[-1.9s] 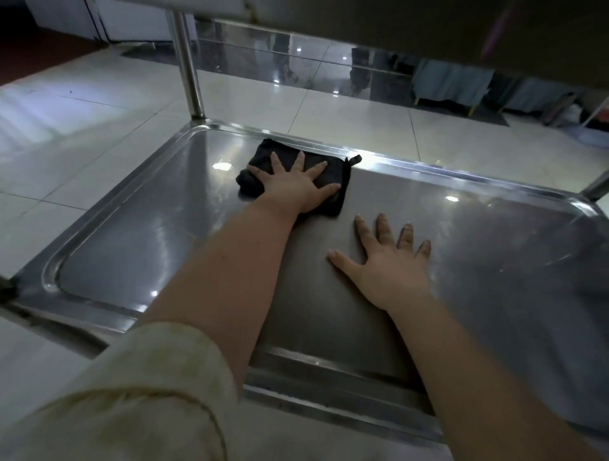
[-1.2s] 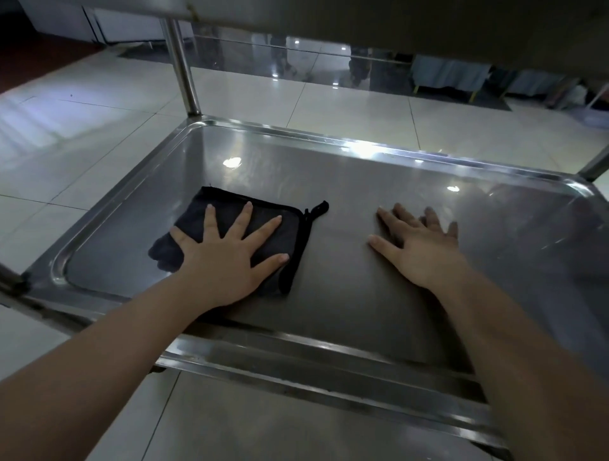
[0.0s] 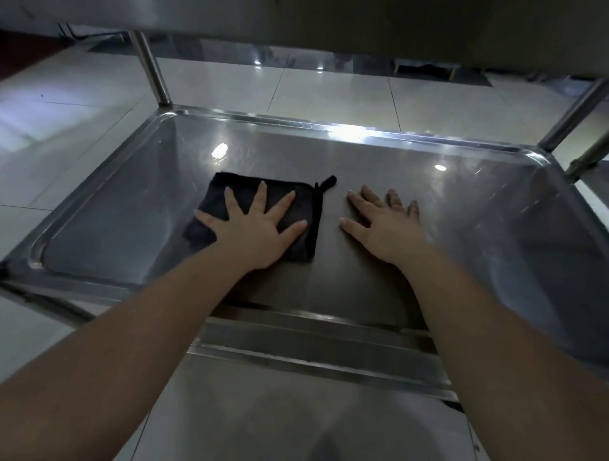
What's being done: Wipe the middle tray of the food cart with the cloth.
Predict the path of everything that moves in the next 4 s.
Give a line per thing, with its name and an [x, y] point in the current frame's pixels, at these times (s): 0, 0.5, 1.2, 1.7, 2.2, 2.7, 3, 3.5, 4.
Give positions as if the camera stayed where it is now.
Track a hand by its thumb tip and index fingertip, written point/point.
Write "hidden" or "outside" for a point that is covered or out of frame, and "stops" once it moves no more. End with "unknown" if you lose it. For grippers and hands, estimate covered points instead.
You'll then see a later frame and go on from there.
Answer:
dark folded cleaning cloth: [257, 215] [329, 168] [348, 243] [351, 243] [408, 304] outside outside [443, 321] [425, 348]
left hand: [305, 218]/[291, 187] [375, 175]/[355, 151] [395, 262]/[377, 223] [296, 261]/[307, 248] [317, 231]/[340, 222] [362, 413]/[390, 406] [363, 428]/[375, 416] [411, 331]/[415, 321] [365, 323]/[362, 298]
right hand: [343, 216]/[352, 187] [387, 232]/[398, 201] [414, 210]/[418, 188] [380, 282]/[379, 264] [488, 257]/[483, 240] outside/[510, 450] [458, 457]/[459, 442] [480, 348]/[475, 335] [409, 348]/[417, 325]

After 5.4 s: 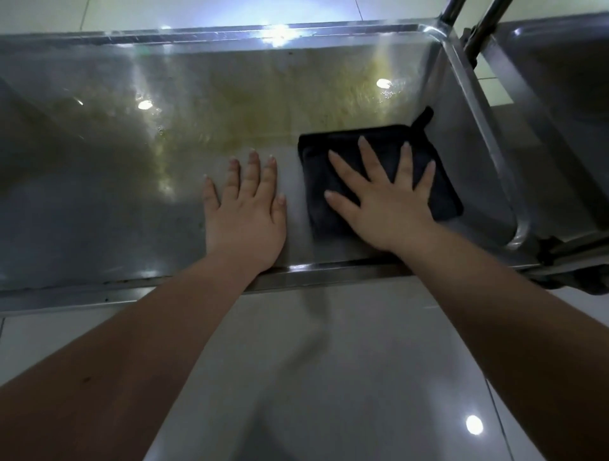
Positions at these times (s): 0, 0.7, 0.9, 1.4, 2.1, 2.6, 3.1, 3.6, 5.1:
dark folded cleaning cloth: [376, 181] [377, 213] [353, 152] [366, 206] [379, 114] [344, 126] [347, 148] [428, 184] [184, 184]
left hand: [278, 191]/[266, 154] [281, 189]/[269, 151] [277, 190]/[268, 152] [272, 185]/[264, 146] [276, 186]/[260, 146] [301, 193]/[263, 149] [259, 201]/[234, 148] [259, 197]/[239, 151] [226, 184]/[211, 143]
right hand: [329, 191]/[336, 148] [327, 234]/[334, 181] [300, 170]/[312, 125] [318, 234]/[322, 181] [334, 125]/[345, 91] [299, 143]/[306, 106] [299, 161]/[310, 123] [376, 190]/[394, 150] [325, 192]/[336, 153]

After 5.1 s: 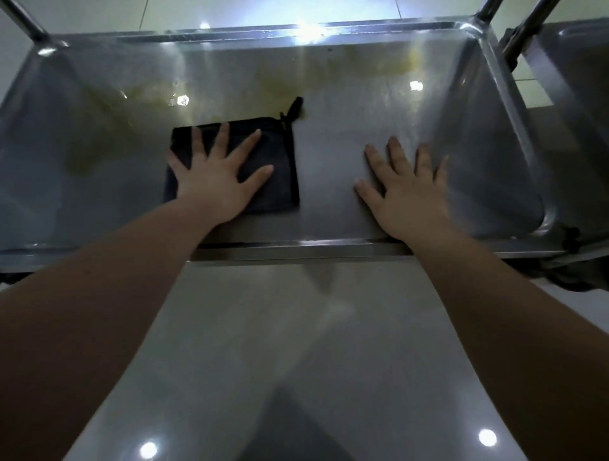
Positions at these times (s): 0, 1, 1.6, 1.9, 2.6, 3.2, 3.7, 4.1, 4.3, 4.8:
dark folded cleaning cloth: [233, 166] [204, 181] [262, 115] [283, 123] [285, 125] [193, 134] [171, 150] [272, 190] [228, 193] [264, 205]
left hand: [271, 167]/[258, 131] [256, 188]/[241, 149] [311, 118]/[294, 88] [332, 132]/[318, 98] [336, 136]/[323, 103] [242, 140]/[227, 109] [214, 164]/[205, 130] [327, 206]/[314, 163] [274, 214]/[263, 169] [322, 226]/[306, 180]
right hand: [359, 179]/[371, 144] [341, 167]/[354, 134] [340, 164]/[354, 131] [340, 164]/[355, 130] [341, 167]/[354, 133] [341, 165]/[355, 132] [345, 169]/[357, 137] stops

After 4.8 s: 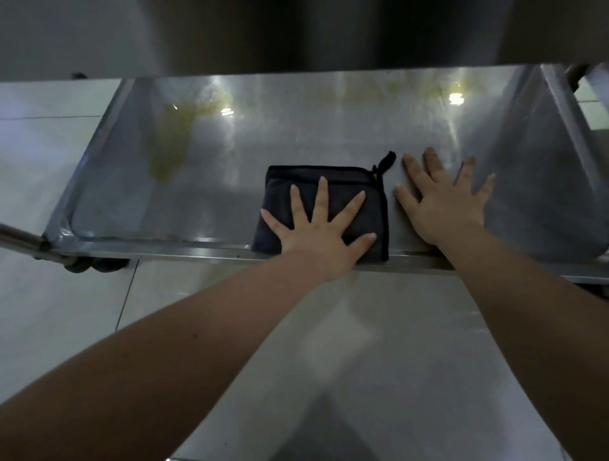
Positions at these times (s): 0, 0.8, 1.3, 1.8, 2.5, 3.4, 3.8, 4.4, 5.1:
dark folded cleaning cloth: [322, 211] [220, 207] [275, 195] [168, 200] [207, 199] [185, 158] [166, 196] [122, 190] [123, 179]
left hand: [375, 235]/[363, 191] [186, 196]/[185, 164] [120, 192]/[115, 165] [109, 191]/[112, 163] [110, 197]/[115, 169] [106, 195]/[106, 163] [184, 195]/[180, 165] [159, 196]/[149, 161] [166, 186]/[152, 151]
right hand: [396, 186]/[410, 153] [218, 208]/[223, 172] [241, 196]/[255, 163] [129, 208]/[142, 172] [170, 201]/[183, 166] [155, 168]/[166, 140] [219, 183]/[228, 157] [218, 189]/[229, 160] [250, 197]/[266, 163]

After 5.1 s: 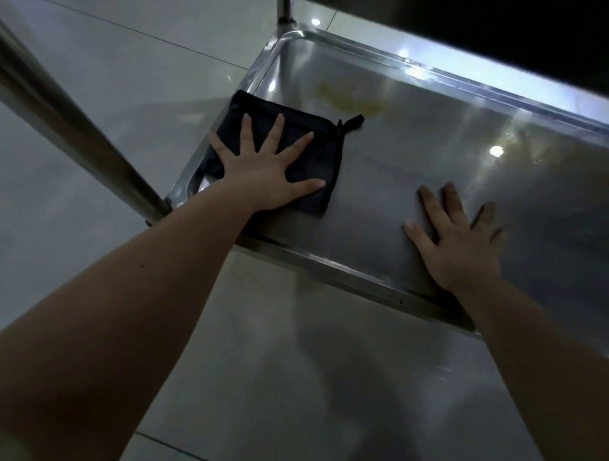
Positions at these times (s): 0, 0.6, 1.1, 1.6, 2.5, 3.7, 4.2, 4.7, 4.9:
dark folded cleaning cloth: [273, 152] [330, 195] [321, 131] [277, 121] [320, 122] [324, 127] [446, 177] [464, 170] [459, 207]
left hand: [326, 179]/[309, 130] [381, 227]/[363, 169] [364, 158]/[352, 112] [319, 142]/[305, 99] [363, 146]/[342, 105] [373, 150]/[343, 110] [494, 207]/[469, 164] [422, 186]/[420, 180] [400, 211]/[403, 207]
right hand: [410, 223]/[427, 189] [401, 202]/[405, 170] [389, 203]/[405, 171] [417, 221]/[437, 185] [471, 234]/[503, 201] [467, 236]/[508, 207] [469, 240]/[510, 207] [502, 210]/[496, 203] [506, 237]/[494, 232]

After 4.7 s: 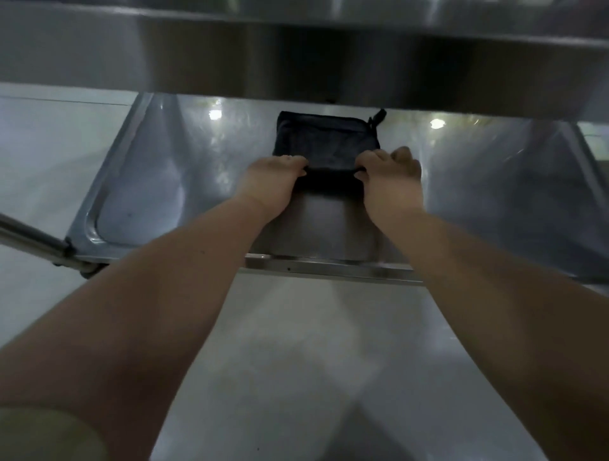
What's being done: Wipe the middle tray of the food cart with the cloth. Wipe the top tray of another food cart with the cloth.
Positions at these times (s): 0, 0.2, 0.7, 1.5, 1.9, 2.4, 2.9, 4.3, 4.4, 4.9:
dark folded cleaning cloth: [326, 144] [311, 174] outside hidden hidden hidden hidden hidden hidden hidden
left hand: [297, 166]/[300, 162] [267, 191]/[273, 188] unknown
right hand: [365, 168]/[363, 163] [348, 187]/[343, 186] outside unknown

